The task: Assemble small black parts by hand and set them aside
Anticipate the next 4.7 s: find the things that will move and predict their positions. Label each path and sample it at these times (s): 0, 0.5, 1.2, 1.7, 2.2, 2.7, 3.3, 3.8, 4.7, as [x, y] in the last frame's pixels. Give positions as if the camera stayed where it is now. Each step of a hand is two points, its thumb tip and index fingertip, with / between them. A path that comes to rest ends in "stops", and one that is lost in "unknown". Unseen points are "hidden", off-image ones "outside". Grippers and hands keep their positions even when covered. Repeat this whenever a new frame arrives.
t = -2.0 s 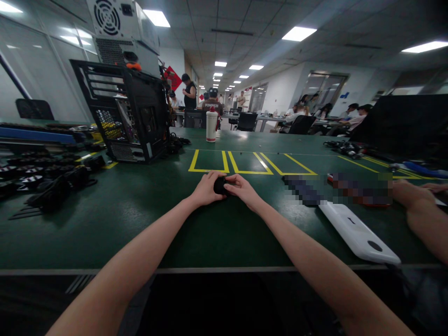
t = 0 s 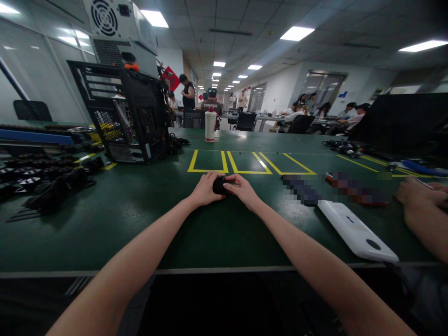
black computer mouse: [220, 186] [221, 185] [218, 185] [217, 186] [217, 186] [217, 186] [217, 187] [216, 185] [217, 202]
left hand: [224, 196]/[225, 177] [225, 197]/[226, 177] [225, 196]/[223, 180] [224, 198]/[222, 180] [223, 198]/[222, 180] [223, 198]/[222, 180] [223, 198]/[222, 180] [222, 194]/[219, 179] [220, 215]/[226, 193]
right hand: [225, 185]/[226, 180] [225, 189]/[227, 182] [225, 188]/[223, 182] [224, 191]/[223, 183] [225, 190]/[224, 183] [224, 193]/[224, 183] [225, 192]/[224, 183] [228, 192]/[227, 181] [222, 220]/[222, 189]

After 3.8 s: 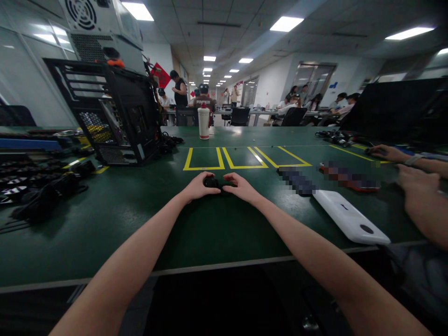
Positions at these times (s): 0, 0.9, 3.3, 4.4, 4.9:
black computer mouse: [213, 182] [214, 199] [84, 237] [210, 180] [214, 179]
left hand: [219, 191]/[215, 176] [218, 212]/[222, 189] [93, 235]/[97, 217] [218, 190]/[214, 174] [220, 189]/[219, 169]
right hand: [225, 189]/[223, 178] [220, 217]/[219, 186] [268, 229]/[292, 246] [218, 182]/[216, 176] [221, 180]/[219, 172]

